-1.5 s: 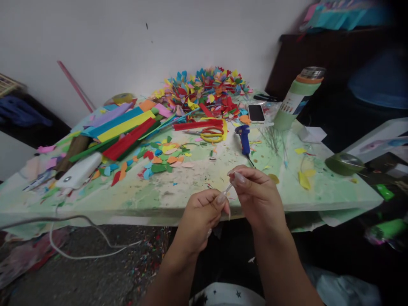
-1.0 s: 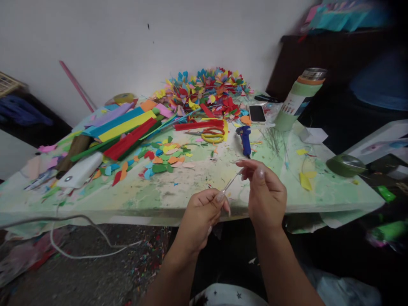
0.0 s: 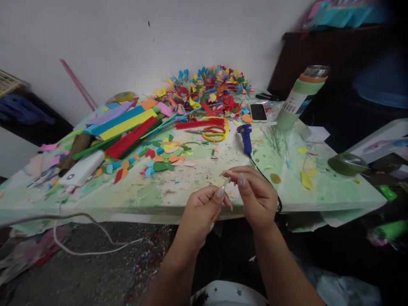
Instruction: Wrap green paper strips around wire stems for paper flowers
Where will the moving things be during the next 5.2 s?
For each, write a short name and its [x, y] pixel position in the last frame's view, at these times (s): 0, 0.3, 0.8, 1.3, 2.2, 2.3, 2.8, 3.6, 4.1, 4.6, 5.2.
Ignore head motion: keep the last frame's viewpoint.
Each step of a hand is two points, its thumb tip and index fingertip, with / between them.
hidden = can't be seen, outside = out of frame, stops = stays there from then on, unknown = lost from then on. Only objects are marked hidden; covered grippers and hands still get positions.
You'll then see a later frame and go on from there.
thin wire stems: [225, 184] [227, 189] [236, 187] [234, 185] [231, 182] [231, 182] [236, 188] [240, 192] [240, 193] [238, 195] [231, 195]
left hand: [228, 187]/[228, 205] [231, 189]/[232, 207] [233, 195]/[232, 212] [230, 192]/[232, 210] [228, 191]/[230, 208] [228, 192]/[230, 210] [234, 196]/[234, 214] [226, 205]/[227, 219] [214, 206]/[218, 218] [205, 212]/[200, 226] [155, 208]/[151, 222]
right hand: [238, 179]/[226, 176] [234, 178]/[227, 178] [256, 166]/[259, 172] [251, 168]/[250, 170] [245, 171]/[235, 161] [248, 169]/[238, 160] [247, 173]/[242, 173] [267, 166]/[269, 170] [273, 160]/[278, 166] [287, 161]/[287, 166] [322, 164]/[328, 169]

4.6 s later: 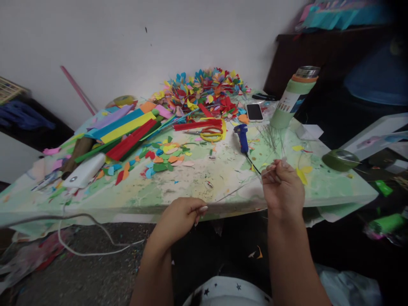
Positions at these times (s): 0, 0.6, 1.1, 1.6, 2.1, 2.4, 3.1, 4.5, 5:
thin wire stems: [235, 191] [228, 191] [253, 201] [237, 202] [237, 203] [262, 206] [219, 207] [210, 133] [209, 133]
left hand: [204, 208]/[199, 222] [155, 206]/[152, 219] [230, 232]/[238, 217] [195, 228]/[200, 243] [181, 231]/[175, 245] [162, 205]/[164, 211] [212, 213]/[212, 231] [211, 144]/[220, 144] [214, 125]/[219, 121]
right hand: [279, 157]/[280, 163] [312, 159]/[317, 164] [301, 165]/[296, 173] [302, 162]/[302, 170] [320, 157]/[320, 165] [332, 161]/[331, 173] [232, 191]/[232, 201] [212, 110]/[208, 118] [203, 89]/[198, 94]

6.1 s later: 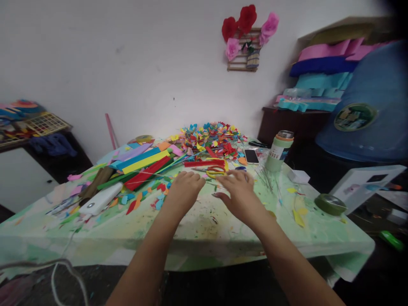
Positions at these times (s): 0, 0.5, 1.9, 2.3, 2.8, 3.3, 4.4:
thin wire stems: [214, 183] [213, 187] [172, 179] [178, 191] [161, 200] [127, 202] [149, 209]
left hand: [196, 183]/[202, 188] [210, 177]/[204, 163] [185, 185]/[186, 187] [196, 201]/[195, 205] [174, 202]/[173, 209] [176, 202]/[173, 209] [183, 204]/[179, 211]
right hand: [217, 190]/[215, 179] [212, 191]/[209, 194] [202, 211]/[203, 216] [199, 215]/[200, 222] [199, 215]/[198, 216] [196, 217]/[194, 216] [196, 221]/[195, 221]

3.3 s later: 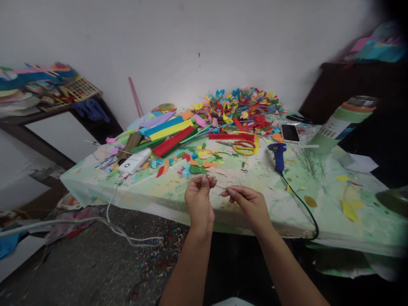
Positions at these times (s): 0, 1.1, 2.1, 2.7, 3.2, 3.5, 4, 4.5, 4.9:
thin wire stems: [159, 166] [181, 176] [192, 206] [164, 210] [157, 215] [166, 216] [174, 217] [178, 215] [169, 213]
thin green paper strip: [222, 153] [222, 153] [222, 153] [222, 153] [223, 153] [227, 155] [236, 192] [238, 172] [244, 165]
left hand: [210, 173]/[204, 180] [217, 177]/[211, 182] [205, 198]/[216, 201] [189, 205]/[200, 207] [192, 202]/[204, 202] [204, 208]/[216, 207] [214, 207]/[225, 205] [221, 203]/[228, 201] [213, 199]/[219, 199]
right hand: [229, 191]/[225, 190] [229, 195]/[227, 195] [222, 196]/[218, 201] [212, 204]/[202, 204] [228, 155]/[226, 154] [227, 152]/[229, 151] [252, 192]/[251, 186] [244, 171]/[246, 167] [230, 140]/[229, 137]

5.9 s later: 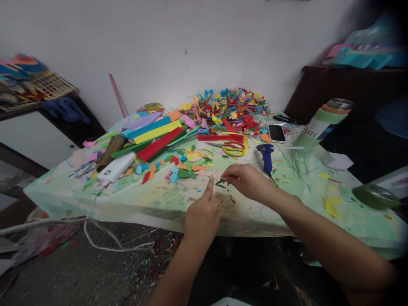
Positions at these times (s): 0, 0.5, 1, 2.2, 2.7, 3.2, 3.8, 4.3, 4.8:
thin wire stems: [163, 225] [163, 235] [167, 238] [164, 228] [163, 230] [167, 230] [171, 229] [171, 230] [167, 227]
thin green paper strip: [221, 183] [223, 198] [221, 215] [230, 200] [233, 202] [234, 207] [237, 207] [245, 198] [239, 195]
left hand: [211, 205]/[222, 200] [214, 210]/[229, 206] [220, 218]/[234, 216] [212, 212]/[230, 208] [213, 223]/[229, 215] [224, 216]/[238, 211] [222, 217]/[237, 213] [220, 216]/[234, 214] [216, 214]/[230, 211]
right hand: [225, 177]/[221, 182] [223, 193]/[223, 198] [229, 208]/[232, 209] [234, 199]/[235, 203] [237, 201]/[245, 209] [232, 205]/[249, 217] [241, 202]/[241, 209] [261, 187]/[262, 193] [244, 200]/[259, 204]

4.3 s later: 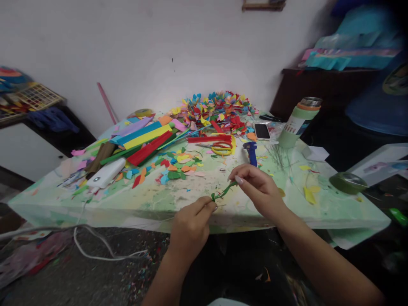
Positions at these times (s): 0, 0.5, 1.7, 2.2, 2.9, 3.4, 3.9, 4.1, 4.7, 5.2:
thin wire stems: [156, 225] [153, 224] [152, 227] [150, 227] [101, 220] [149, 223] [162, 222] [148, 224] [141, 193] [182, 200]
thin green paper strip: [224, 190] [220, 189] [213, 198] [215, 186] [210, 191] [213, 192] [209, 187] [208, 186] [212, 179] [227, 175]
left hand: [204, 210]/[217, 206] [200, 208]/[213, 205] [202, 210]/[215, 207] [195, 209]/[209, 204] [159, 192]/[168, 188] [200, 208]/[210, 204] [213, 198]/[217, 198] [202, 192]/[207, 191] [185, 164]/[191, 163] [218, 183]/[220, 183]
right hand: [236, 179]/[238, 185] [222, 192]/[237, 195] [219, 198]/[214, 200] [229, 183]/[217, 184] [236, 177]/[232, 179] [232, 181]/[229, 182] [231, 183]/[228, 185] [231, 183]/[229, 185] [238, 176]/[237, 180] [252, 163]/[256, 160]

